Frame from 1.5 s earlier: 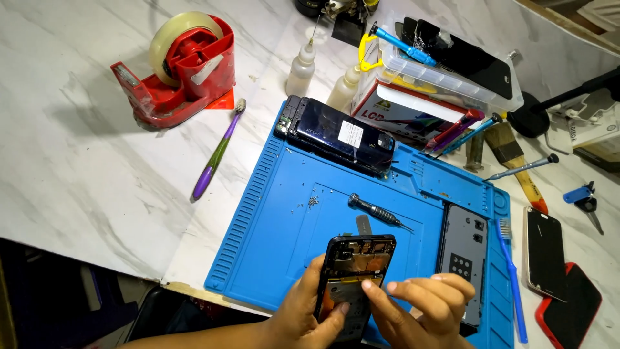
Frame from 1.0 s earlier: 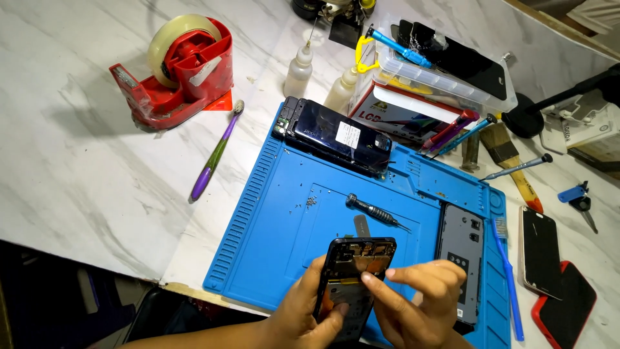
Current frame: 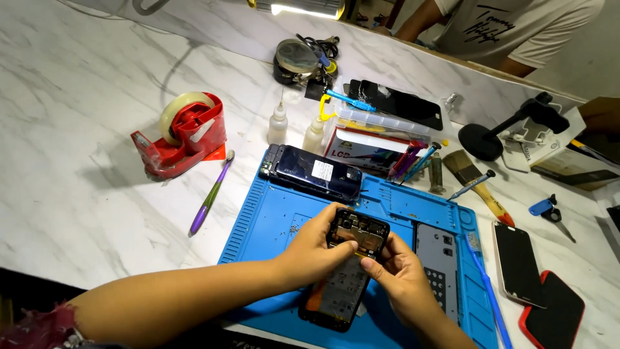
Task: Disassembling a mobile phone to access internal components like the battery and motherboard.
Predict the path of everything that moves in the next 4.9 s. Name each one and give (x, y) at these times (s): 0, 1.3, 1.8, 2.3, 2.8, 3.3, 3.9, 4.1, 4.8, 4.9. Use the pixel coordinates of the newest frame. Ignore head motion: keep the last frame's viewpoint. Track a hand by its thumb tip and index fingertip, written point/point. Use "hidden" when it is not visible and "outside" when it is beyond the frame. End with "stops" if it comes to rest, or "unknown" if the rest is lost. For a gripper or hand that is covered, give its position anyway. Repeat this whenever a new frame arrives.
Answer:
left hand: (353, 244)/(358, 222) (349, 251)/(356, 233) (350, 255)/(356, 237) (353, 259)/(355, 244) (356, 256)/(358, 239) (357, 256)/(355, 241) (360, 256)/(355, 242) stops
right hand: (362, 261)/(362, 238) (372, 261)/(365, 248) (368, 268)/(365, 246) (367, 269)/(378, 249) (366, 265)/(377, 248) (365, 264)/(371, 253) stops

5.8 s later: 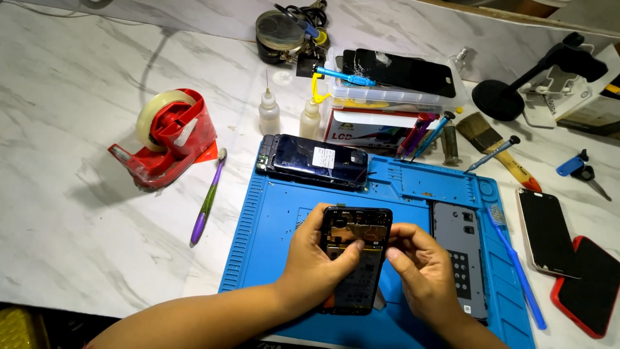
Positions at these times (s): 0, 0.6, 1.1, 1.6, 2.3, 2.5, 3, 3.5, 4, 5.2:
opened black smartphone: (354, 260) (358, 260) (346, 259) (345, 263) (342, 253) (343, 254) (374, 242) (377, 255) (377, 253) (377, 244)
left hand: (362, 242)/(352, 223) (364, 246)/(354, 230) (349, 226)/(339, 220) (346, 222)/(329, 235) (341, 203)/(324, 223) (327, 194)/(326, 214) (356, 285)/(384, 220) (380, 294)/(379, 209) (385, 308)/(376, 205) (384, 304)/(375, 209)
right hand: (389, 252)/(382, 232) (379, 249)/(380, 238) (362, 260)/(364, 242) (361, 269)/(362, 247) (352, 263)/(357, 229) (358, 257)/(361, 225) (388, 244)/(400, 219) (398, 252)/(396, 234) (395, 271)/(394, 271) (393, 274)/(401, 280)

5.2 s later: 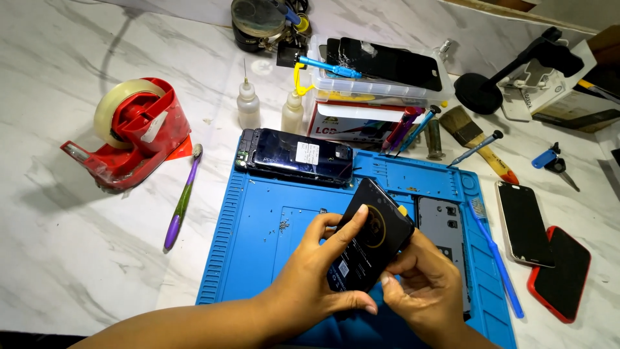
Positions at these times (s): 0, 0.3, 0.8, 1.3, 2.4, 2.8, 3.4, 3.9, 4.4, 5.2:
opened black smartphone: (366, 246) (364, 245) (364, 244) (379, 264) (369, 244) (363, 240) (377, 250) (380, 253) (382, 254) (370, 256)
left hand: (376, 309)/(364, 210) (371, 308)/(361, 210) (370, 310)/(362, 211) (388, 327)/(382, 245) (377, 306)/(367, 216) (369, 305)/(361, 210) (375, 311)/(374, 223) (379, 315)/(377, 228) (375, 321)/(378, 232) (363, 315)/(369, 230)
right hand: (382, 276)/(391, 282) (382, 275)/(392, 280) (381, 277)/(391, 280) (401, 314)/(413, 283) (381, 279)/(389, 233) (382, 273)/(390, 229) (378, 291)/(391, 240) (388, 293)/(396, 250) (385, 296)/(399, 252) (379, 286)/(393, 244)

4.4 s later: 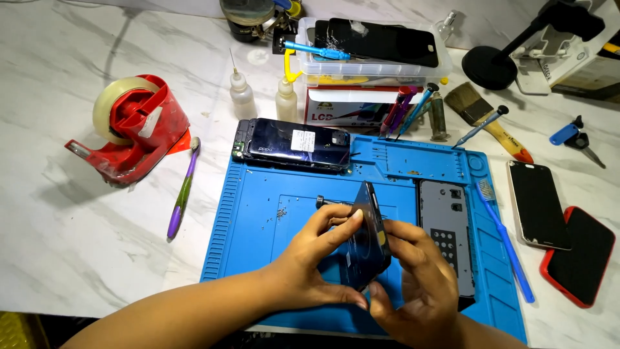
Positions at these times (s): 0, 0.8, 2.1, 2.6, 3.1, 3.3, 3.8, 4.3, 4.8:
opened black smartphone: (367, 240) (356, 243) (355, 240) (356, 242) (356, 241) (355, 241) (356, 240) (352, 238) (359, 239)
left hand: (361, 307)/(360, 218) (349, 301)/(350, 217) (349, 293)/(352, 214) (351, 299)/(352, 216) (351, 301)/(351, 215) (351, 302)/(351, 217) (349, 300)/(351, 216) (346, 295)/(348, 214) (351, 302)/(351, 217)
right hand: (372, 282)/(385, 239) (369, 272)/(382, 230) (372, 265)/(386, 221) (367, 270)/(380, 229) (371, 273)/(379, 229) (369, 273)/(378, 230) (372, 265)/(385, 227) (368, 269)/(382, 224) (372, 277)/(384, 231)

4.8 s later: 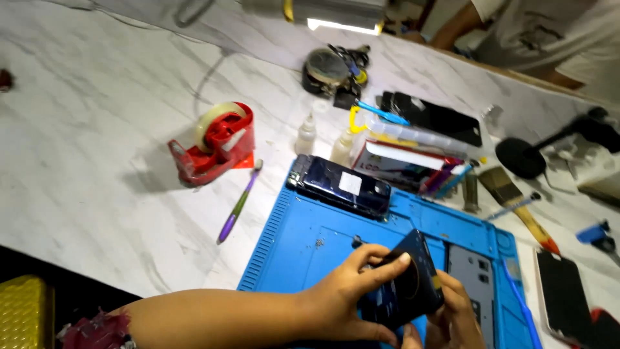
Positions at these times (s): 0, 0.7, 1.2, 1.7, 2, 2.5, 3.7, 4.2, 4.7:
right hand: (404, 327)/(422, 284) (402, 322)/(421, 285) (408, 332)/(426, 288) (407, 333)/(424, 289) (407, 330)/(424, 289) (407, 323)/(426, 288) (410, 312)/(430, 276) (408, 326)/(426, 285) (417, 323)/(440, 276)

